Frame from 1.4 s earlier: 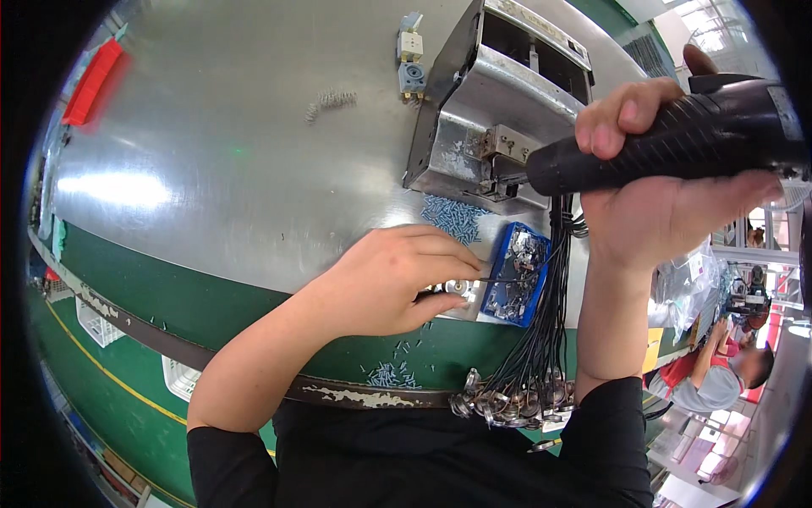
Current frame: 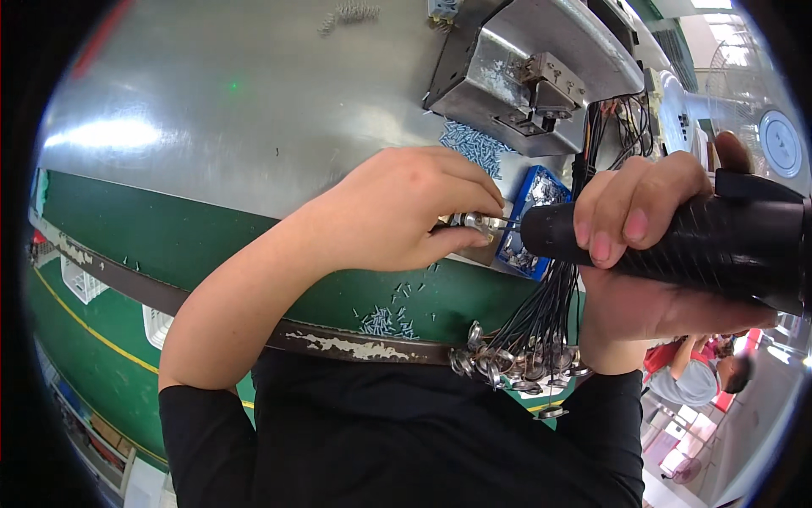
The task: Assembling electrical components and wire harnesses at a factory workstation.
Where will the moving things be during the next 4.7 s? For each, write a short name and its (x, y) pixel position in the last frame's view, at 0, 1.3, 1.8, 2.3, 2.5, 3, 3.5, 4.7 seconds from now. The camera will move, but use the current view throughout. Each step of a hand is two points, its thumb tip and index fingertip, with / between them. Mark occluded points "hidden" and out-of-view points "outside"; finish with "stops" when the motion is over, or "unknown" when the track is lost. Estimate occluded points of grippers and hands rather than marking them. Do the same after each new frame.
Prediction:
black electric screwdriver: (672, 241) (739, 229) (732, 106) (724, 94) (729, 89) (697, 199) (649, 210) (709, 147)
left hand: (475, 238)/(492, 213) (470, 241)/(494, 217) (471, 241)/(491, 217) (471, 241)/(490, 217) (468, 242)/(493, 216) (478, 239)/(490, 208) (479, 247)/(475, 217) (477, 248)/(502, 221)

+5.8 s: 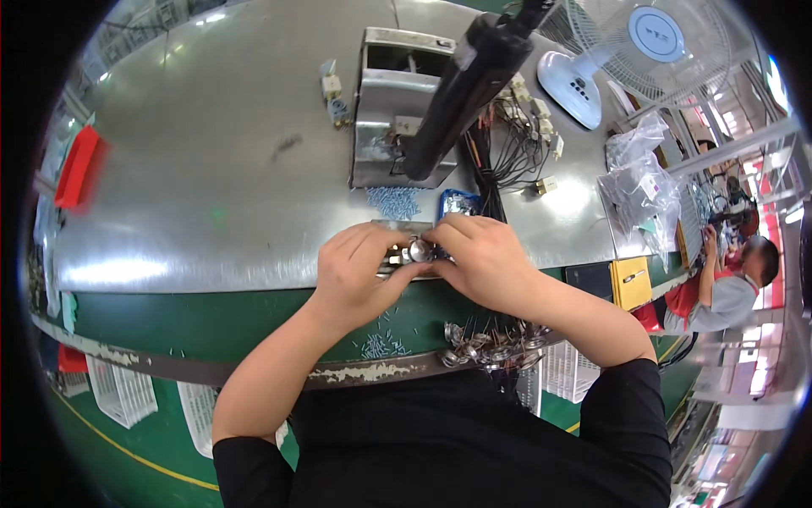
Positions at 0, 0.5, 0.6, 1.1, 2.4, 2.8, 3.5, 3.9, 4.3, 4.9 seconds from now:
thermostat assembly with metal disc and black lead: (411, 253) (571, 104) (543, 81) hidden hidden hidden hidden hidden hidden hidden
metal sensor disc with black lead: hidden hidden hidden hidden (366, 245) (378, 246) (396, 274) (388, 273) (394, 262) (379, 223)
left hand: (421, 268)/(406, 245) (426, 294)/(417, 247) (423, 291)/(414, 251) (419, 285)/(412, 268) (354, 237)/(329, 240) (374, 238)/(390, 248) (396, 301)/(406, 267) (402, 305)/(372, 267) (418, 283)/(383, 257) (362, 228)/(367, 216)
right hand: (438, 265)/(432, 238) (553, 113)/(559, 107) (538, 92)/(544, 99) (484, 220)/(505, 228) (398, 248)/(389, 243) (419, 247)/(410, 233) (422, 276)/(428, 262) (411, 267)/(420, 259) (416, 252)/(420, 244) (419, 255)/(392, 214)

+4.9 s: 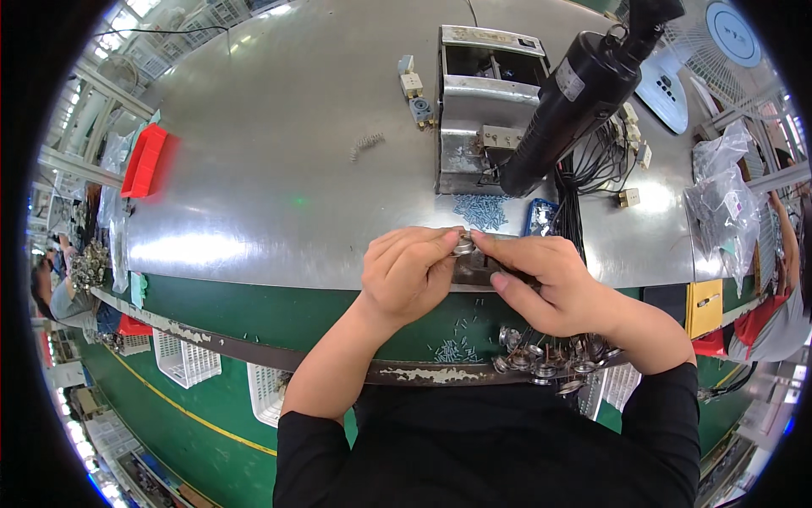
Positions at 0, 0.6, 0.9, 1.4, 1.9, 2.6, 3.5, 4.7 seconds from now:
metal sensor disc with black lead: (463, 243) (484, 285) (474, 263) (478, 255) (474, 251) (487, 297) (497, 293) (543, 282)
blue-grey and white thermostat body: (406, 65) (406, 65) (406, 65) (406, 65) (406, 65) hidden (446, 252) (478, 261)
left hand: (446, 242)/(451, 235) (485, 284)/(489, 275) (480, 269)/(475, 252) (482, 264)/(475, 248) (474, 260)/(469, 241) (409, 62)/(391, 64) (453, 265)/(449, 221) (469, 274)/(476, 244)
right hand: (500, 279)/(476, 236) (523, 301)/(496, 276) (512, 283)/(488, 256) (512, 269)/(481, 237) (508, 267)/(483, 232) (545, 253)/(544, 239) (537, 247)/(538, 234) (552, 255)/(553, 244)

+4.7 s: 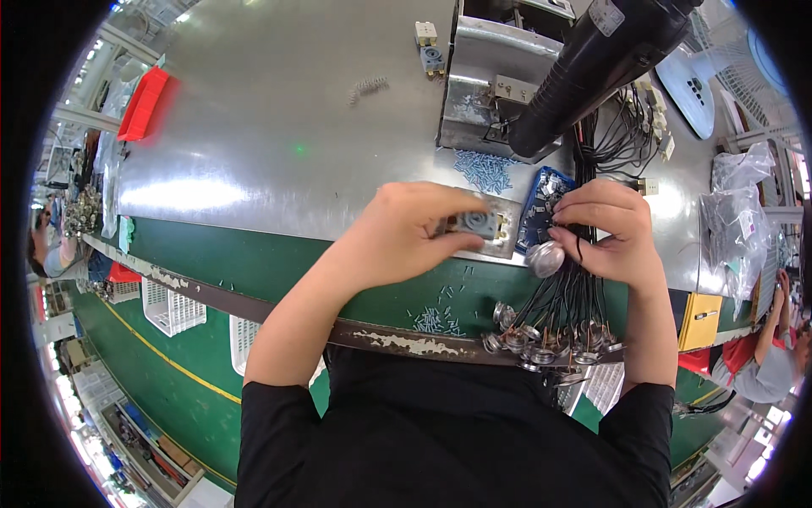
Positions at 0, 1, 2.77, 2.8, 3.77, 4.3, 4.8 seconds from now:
metal sensor disc with black lead: (546, 259) (528, 242) (581, 208) (580, 203) (488, 207) (488, 225) (488, 226)
blue-grey and white thermostat body: (476, 224) (474, 212) (477, 217) (477, 216) (481, 201) (473, 214) (468, 215)
left hand: (464, 237)/(475, 205) (467, 245)/(479, 228) (469, 206)/(482, 194) (473, 215)/(484, 203) (487, 229)/(496, 184) (489, 244)/(494, 212) (487, 244)/(493, 213)
right hand: (559, 230)/(562, 218) (551, 245)/(542, 230) (592, 222)/(575, 214) (594, 220)/(575, 211) (523, 227)/(519, 214) (524, 235)/(520, 225) (526, 236)/(512, 220)

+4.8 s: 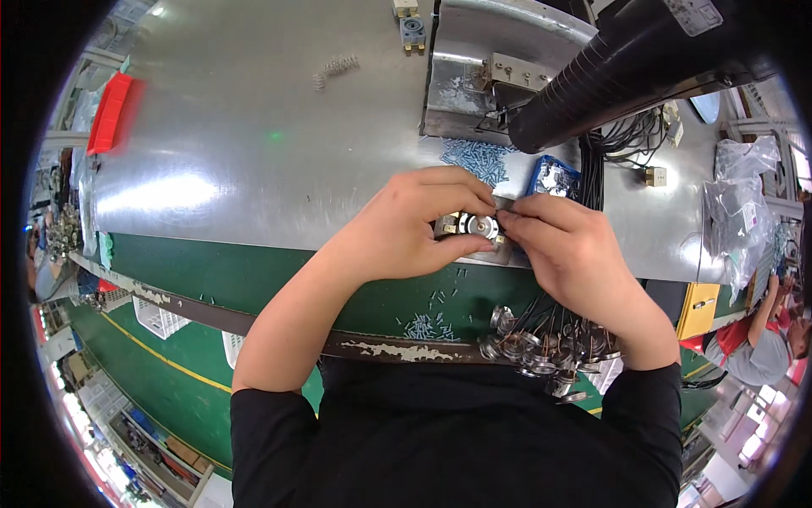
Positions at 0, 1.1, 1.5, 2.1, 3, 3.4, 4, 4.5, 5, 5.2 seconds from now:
black electric screwdriver: (641, 61) (641, 61) (641, 61) (641, 61) (669, 19) (664, 18) (639, 182) (650, 195) (635, 214) (631, 216)
right hand: (524, 237)/(508, 221) (515, 216)/(515, 188) (511, 220)/(502, 194) (764, 172)/(740, 69) unknown

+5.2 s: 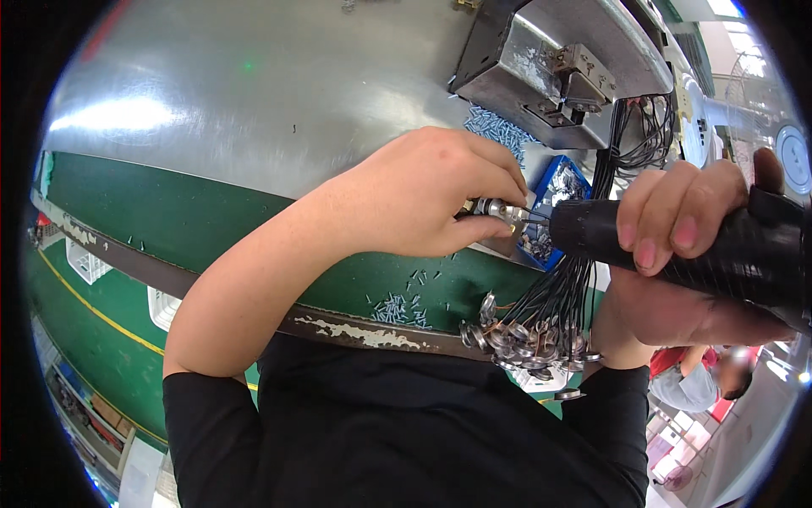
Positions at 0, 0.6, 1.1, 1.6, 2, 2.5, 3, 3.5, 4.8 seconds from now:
black electric screwdriver: (691, 248) (686, 243) (677, 255) (743, 144) (738, 113) (736, 102) (712, 205) (678, 196) (667, 227)
left hand: (501, 228)/(516, 201) (495, 229)/(515, 202) (499, 226)/(511, 201) (490, 233)/(516, 206) (492, 231)/(518, 204) (491, 233)/(516, 205) (503, 226)/(517, 198) (500, 231)/(514, 203) (499, 225)/(499, 199)
right hand: (766, 368)/(745, 107) (758, 380)/(745, 142) (723, 402)/(730, 206) unknown

